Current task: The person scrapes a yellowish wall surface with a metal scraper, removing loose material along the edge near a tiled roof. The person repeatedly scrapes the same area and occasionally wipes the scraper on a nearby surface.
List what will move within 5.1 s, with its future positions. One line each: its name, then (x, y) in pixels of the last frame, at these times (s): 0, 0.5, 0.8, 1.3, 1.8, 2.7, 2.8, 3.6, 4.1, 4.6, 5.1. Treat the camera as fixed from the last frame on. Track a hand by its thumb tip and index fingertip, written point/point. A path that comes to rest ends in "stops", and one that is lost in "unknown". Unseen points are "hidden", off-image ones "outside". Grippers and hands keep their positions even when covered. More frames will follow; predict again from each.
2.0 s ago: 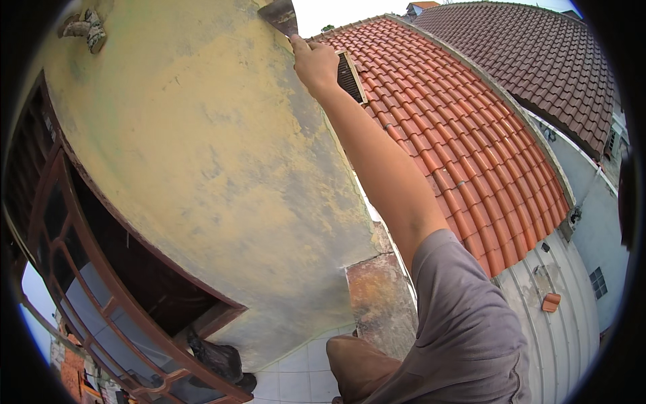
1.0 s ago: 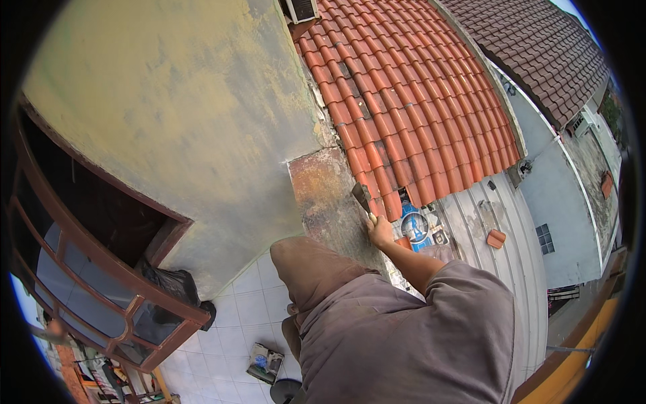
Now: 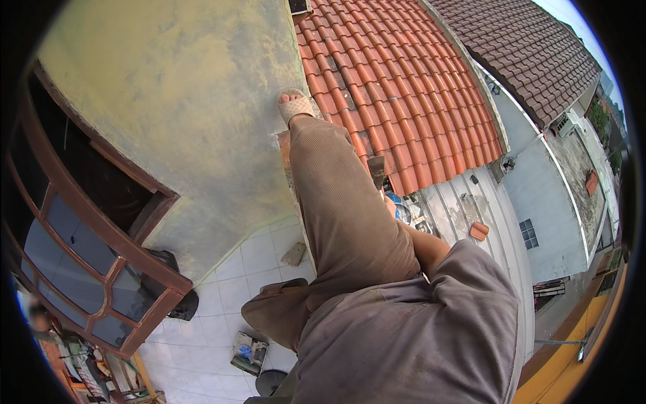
metal scraper with wooden handle: (378, 179) (351, 38) outside outside outside outside outside (311, 130) (281, 45) (279, 34) (279, 48)
left hand: (282, 276)/(285, 279) (285, 274)/(291, 278) (292, 274)/(297, 278) (291, 273)/(298, 277) (286, 265)/(294, 269) (219, 100)/(218, 99) (218, 61)/(210, 54) (266, 106)/(253, 92) (279, 47)/(288, 55) (278, 37)/(286, 48) (279, 48)/(287, 58)
right hand: (369, 202)/(379, 201) outside outside outside outside outside outside (318, 136)/(322, 153) (287, 58)/(282, 68) (285, 46)/(282, 57) (285, 62)/(281, 71)

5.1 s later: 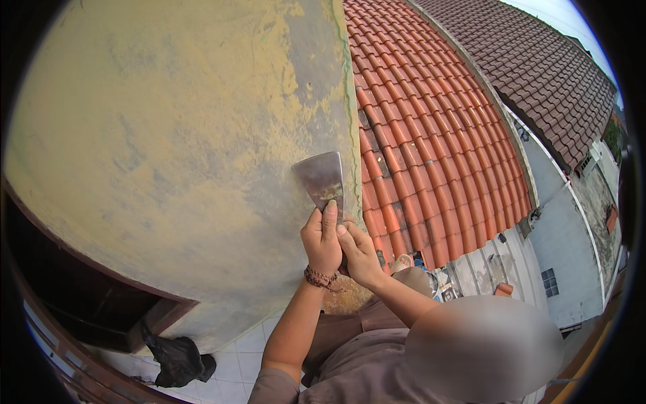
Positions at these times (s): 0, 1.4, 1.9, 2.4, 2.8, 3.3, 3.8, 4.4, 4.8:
metal scraper with wooden handle: (328, 197) (296, 105) (286, 45) outside outside outside outside (303, 21) (300, 25)
left hand: (331, 205)/(340, 215) (292, 101)/(311, 122) (287, 39)/(306, 73) outside/(316, 6) outside/(319, 14) outside outside/(293, 15) (312, 19)/(324, 47) (306, 26)/(320, 53)
right hand: (339, 228)/(331, 237) (313, 151)/(291, 157) (314, 99)/(287, 100) (335, 18)/(299, 29) (347, 18)/(312, 36) outside/(296, 2) (311, 32)/(277, 50) (338, 72)/(310, 86) (332, 77)/(301, 82)

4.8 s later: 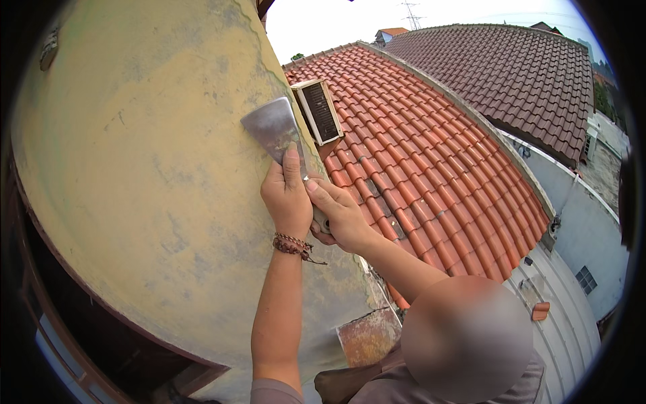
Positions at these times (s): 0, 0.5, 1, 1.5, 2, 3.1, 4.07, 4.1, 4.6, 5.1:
metal scraper with wooden handle: (286, 146) (301, 190) (343, 195) (342, 192) (341, 184) (343, 183) (343, 178) (343, 178) (333, 157) (329, 153)
left hand: (289, 149)/(304, 163) (306, 194)/(315, 207) (341, 200)/(352, 216) (336, 200)/(351, 215) (332, 193)/(349, 217) (334, 194)/(360, 206) (333, 183)/(354, 201) (333, 181)/(354, 201) (324, 162)/(348, 182) (319, 155)/(346, 173)
right hand: (313, 183)/(294, 187) (324, 225)/(306, 233) (354, 233)/(342, 236) (349, 234)/(345, 225) (347, 229)/(348, 217) (350, 228)/(353, 214) (349, 221)/(347, 212) (350, 221)/(346, 213) (342, 204)/(334, 201) (336, 201)/(328, 198)

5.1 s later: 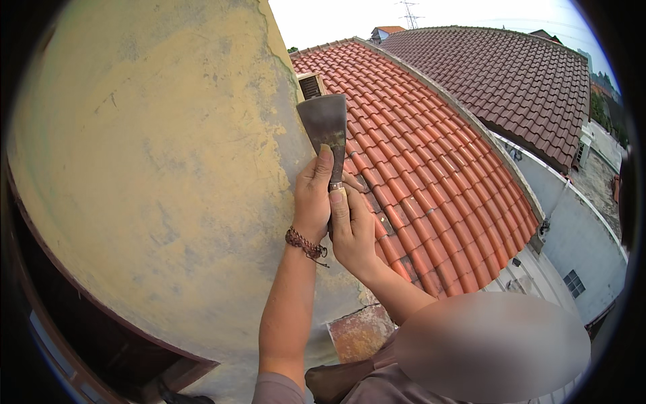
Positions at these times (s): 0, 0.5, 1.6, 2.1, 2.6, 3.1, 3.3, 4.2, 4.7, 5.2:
metal scraper with wooden handle: (331, 143) (329, 128) (353, 215) (348, 205) (345, 195) (348, 205) (348, 200) (348, 192) (349, 191) (349, 180)
left hand: (321, 146)/(346, 165) (319, 130)/(340, 155) (353, 222)/(364, 235) (341, 213)/(356, 228) (337, 203)/(353, 218) (340, 213)/(357, 226) (344, 208)/(357, 219) (351, 201)/(360, 214) (349, 195)/(362, 210) (346, 188)/(360, 205)
right hand: (337, 194)/(327, 190) (335, 181)/(325, 171) (361, 254)/(348, 251) (350, 246)/(342, 238) (347, 239)/(335, 234) (348, 246)/(347, 232) (351, 240)/(341, 239) (363, 226)/(345, 231) (360, 225)/(346, 230) (358, 219)/(345, 228)

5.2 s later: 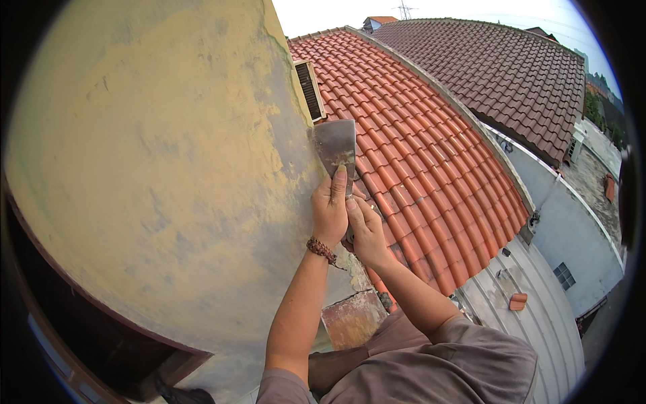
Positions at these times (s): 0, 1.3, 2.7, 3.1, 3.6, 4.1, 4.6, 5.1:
metal scraper with wooden handle: (342, 163) (347, 233) (338, 222) (335, 231) (343, 250) (344, 272) (371, 282) (360, 275)
left hand: (339, 171)/(353, 188) (260, 174)/(236, 139) (259, 188)/(239, 150) (259, 189)/(240, 152) (261, 192)/(243, 153) (258, 190)/(251, 153) (261, 185)/(258, 151) (262, 185)/(255, 151)
right hand: (352, 202)/(339, 211) (362, 253)/(351, 246) (360, 235)/(345, 233) (358, 241)/(346, 238) (361, 264)/(351, 256) (358, 290)/(350, 282) (384, 295)/(379, 293) (371, 283)/(367, 284)

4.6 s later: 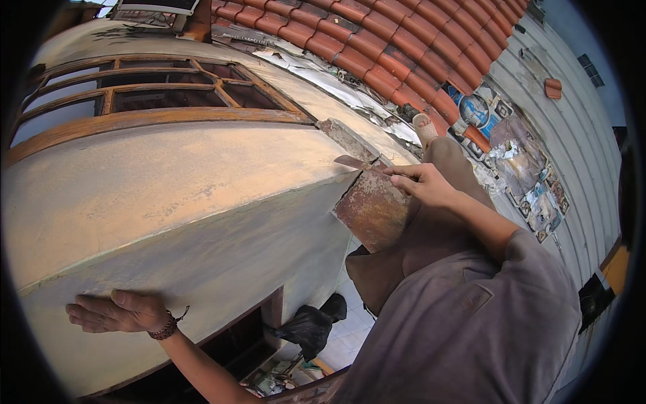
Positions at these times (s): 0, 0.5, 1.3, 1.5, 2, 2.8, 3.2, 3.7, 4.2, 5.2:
metal scraper with wooden handle: (365, 167) (347, 160) (310, 185) (299, 187) (287, 184) (228, 186) (224, 196) (215, 188) (193, 192) (157, 212)
left hand: (111, 293)/(74, 291) (110, 291)/(75, 291) (116, 287)/(77, 289) (119, 285)/(79, 289) (120, 280)/(79, 281) (120, 273)/(81, 274) (116, 274)/(79, 275) (116, 273)/(81, 273) (117, 273)/(81, 273) (111, 287)/(79, 278)
right hand: (392, 182)/(385, 175) (367, 168)/(364, 164) (349, 195)/(331, 179) (338, 197)/(318, 180) (321, 199)/(304, 185) (274, 217)/(247, 205) (272, 232)/(246, 217) (264, 237)/(244, 188) (242, 252)/(231, 191) (207, 280)/(198, 210)

